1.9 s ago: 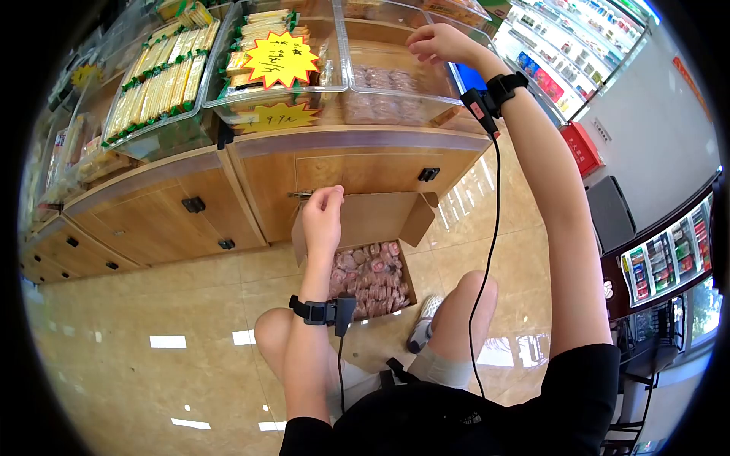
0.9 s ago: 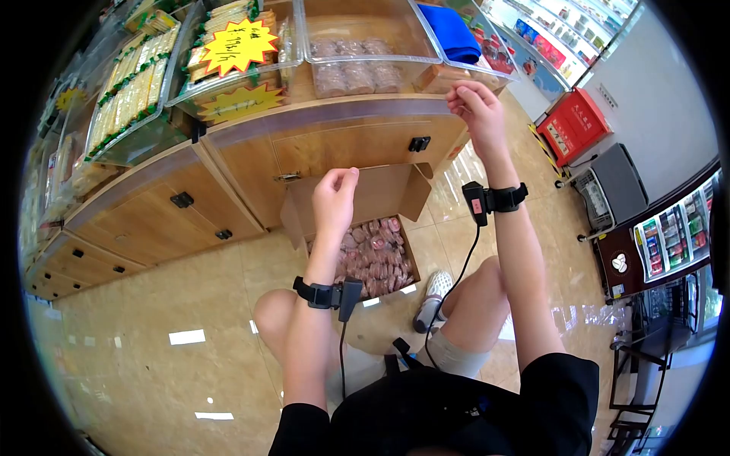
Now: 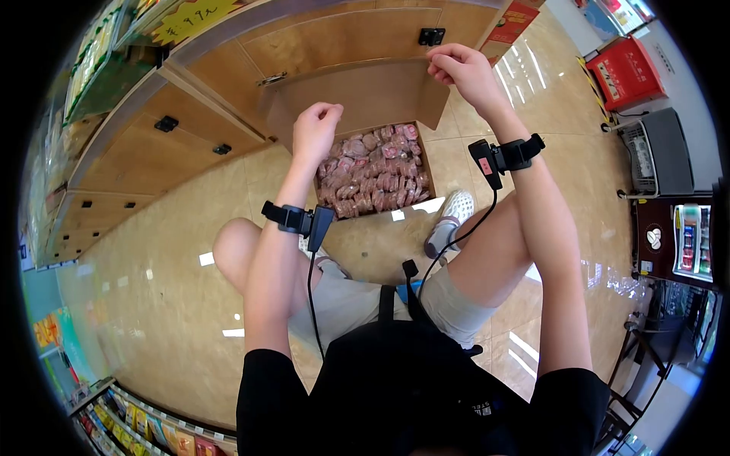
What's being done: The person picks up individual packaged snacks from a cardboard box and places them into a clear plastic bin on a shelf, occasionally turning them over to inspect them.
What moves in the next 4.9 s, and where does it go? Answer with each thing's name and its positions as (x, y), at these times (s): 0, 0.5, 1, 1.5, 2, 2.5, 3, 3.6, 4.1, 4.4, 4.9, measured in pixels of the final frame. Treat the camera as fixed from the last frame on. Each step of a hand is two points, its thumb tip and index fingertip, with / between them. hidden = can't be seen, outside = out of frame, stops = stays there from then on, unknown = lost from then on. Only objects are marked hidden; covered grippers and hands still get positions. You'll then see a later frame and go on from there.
small wrapped round pink snack: hidden hidden hidden hidden hidden hidden (355, 148) (367, 126) (384, 105) (382, 95) (372, 88)
left hand: (338, 107)/(336, 113) (332, 121)/(329, 126) (328, 132)/(324, 137) (340, 151)/(337, 157) (352, 147)/(350, 148) (359, 146)/(354, 146) (357, 147)/(350, 146) (365, 132)/(365, 125) (372, 116)/(376, 106) (367, 108)/(373, 97) (357, 104)/(363, 92)
right hand: (437, 58)/(429, 58) (405, 84)/(405, 87) (394, 93)/(393, 93) (415, 99)/(417, 102) (413, 104)/(415, 107) (413, 105)/(414, 108) (417, 104)/(419, 108) (412, 101)/(415, 103) (407, 94)/(409, 96) (394, 78)/(391, 86) (383, 78)/(377, 79)

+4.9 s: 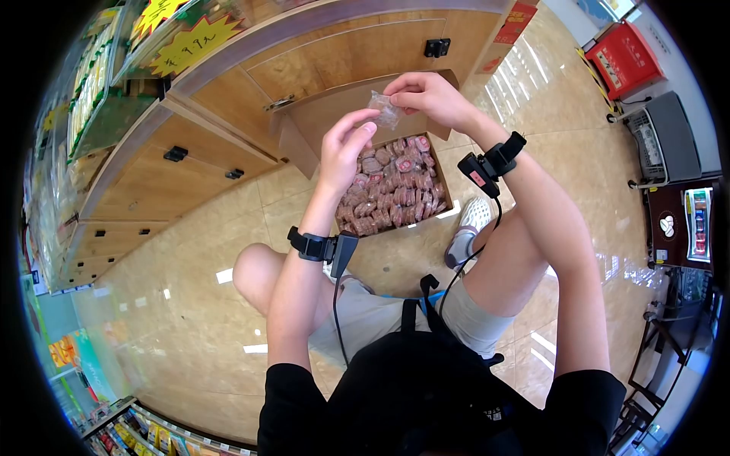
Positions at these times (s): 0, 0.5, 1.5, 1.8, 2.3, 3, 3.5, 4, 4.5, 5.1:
small wrapped round pink snack: (386, 109) (387, 115) (375, 119) (382, 88) (364, 20) outside outside outside outside outside
left hand: (373, 129)/(377, 115) (371, 122)/(379, 111) (339, 105)/(347, 105) (317, 94)/(328, 94) (298, 87)/(315, 90) (284, 85)/(303, 86) (285, 87)/(303, 87) (299, 86)/(317, 90) stops
right hand: (396, 99)/(389, 99) (390, 102)/(386, 101) (381, 114)/(381, 111) (396, 77)/(390, 82) outside/(370, 2) unknown

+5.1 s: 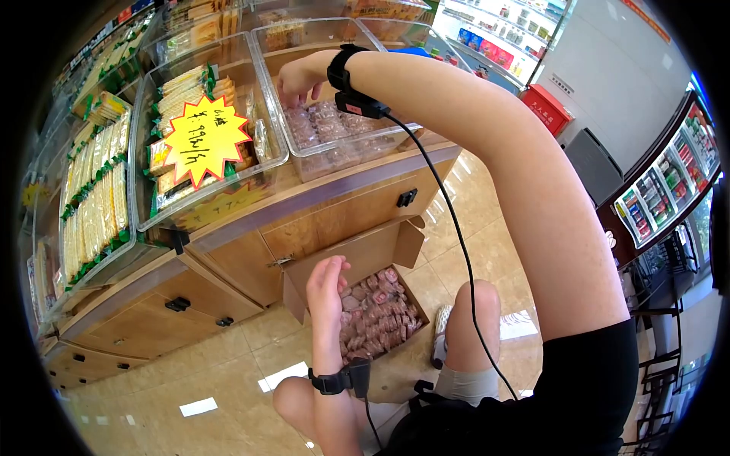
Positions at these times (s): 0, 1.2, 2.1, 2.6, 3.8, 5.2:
left hand: (336, 260)/(344, 259) (341, 263)/(347, 262) (345, 266)/(351, 269) (354, 271)/(358, 273) (354, 292)/(355, 296) (344, 319)/(326, 320)
right hand: (295, 106)/(288, 104) (299, 93)/(293, 91) (353, 77)/(353, 85) (426, 137)/(422, 143) (407, 251)/(408, 256) (402, 262)/(403, 268)

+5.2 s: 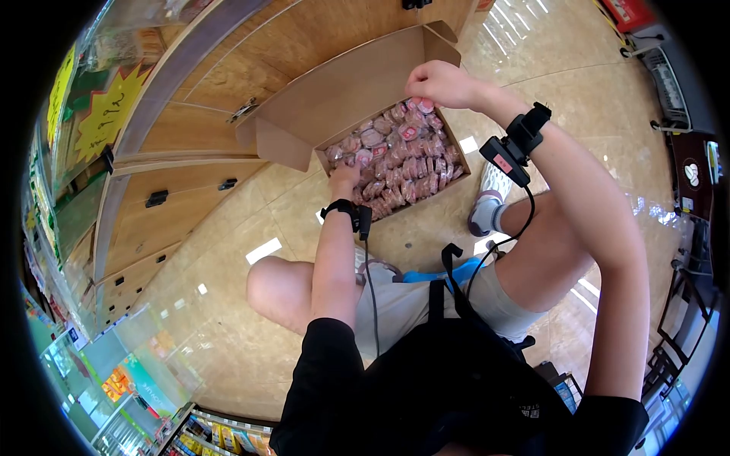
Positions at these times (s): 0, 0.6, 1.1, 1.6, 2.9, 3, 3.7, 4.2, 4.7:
small wrapped round pink snack: hidden (350, 163) (353, 149) (364, 124) (332, 124) (330, 123) (344, 102) (353, 61) (216, 15)
left hand: (361, 161)/(342, 162) (361, 161)/(344, 160) (354, 148)/(345, 144) (355, 136)/(355, 120) (274, 156)/(311, 124) (266, 151)/(310, 123) (270, 138)/(317, 112) (243, 131)/(282, 104) (221, 130)/(259, 103)
right hand: (411, 90)/(416, 99) (399, 95)/(405, 101) (390, 99)/(390, 98) (399, 92)/(397, 91) (357, 101)/(348, 99) (362, 107)/(344, 93) (366, 97)/(365, 82) (379, 54)/(371, 46) outside

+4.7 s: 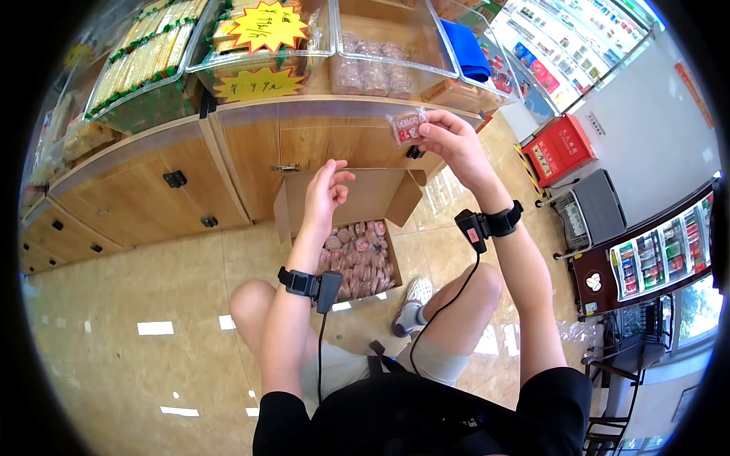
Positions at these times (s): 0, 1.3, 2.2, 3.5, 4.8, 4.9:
small wrapped round pink snack: (407, 127) (383, 5) (349, 22) (351, 34) stops
left hand: (330, 163)/(345, 166) (310, 160)/(325, 161) (306, 162)/(321, 162) stops
right hand: (427, 127)/(419, 121) (389, 2)/outside (349, 20)/(346, 15) (332, 31)/(333, 30) (354, 1)/(353, 9) outside/(357, 5)

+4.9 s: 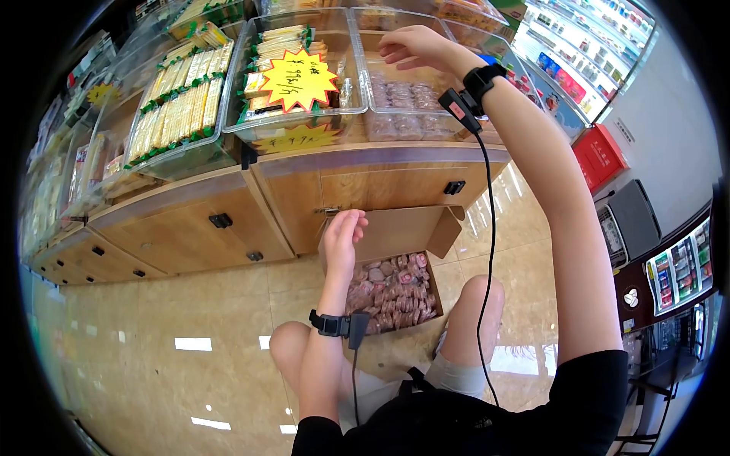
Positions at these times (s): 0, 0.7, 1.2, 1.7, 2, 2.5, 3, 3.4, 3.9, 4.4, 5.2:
left hand: (352, 215)/(363, 215) (367, 220)/(375, 221) (376, 226)/(381, 229) (378, 234)/(381, 237) (380, 240)/(383, 242) (386, 241)/(388, 243) (379, 245)/(379, 247) (369, 252)/(368, 257) (363, 271)/(358, 275) (365, 290)/(363, 293) (361, 294)/(349, 284)
right hand: (384, 40)/(381, 48) (471, 50)/(463, 60) (500, 122)/(494, 133) (492, 196)/(489, 204) (469, 213)/(464, 222) (450, 218)/(446, 227) (436, 222)/(432, 232) (440, 227)/(436, 235) (445, 231)/(441, 238) (451, 231)/(446, 237) (451, 235)/(447, 240)

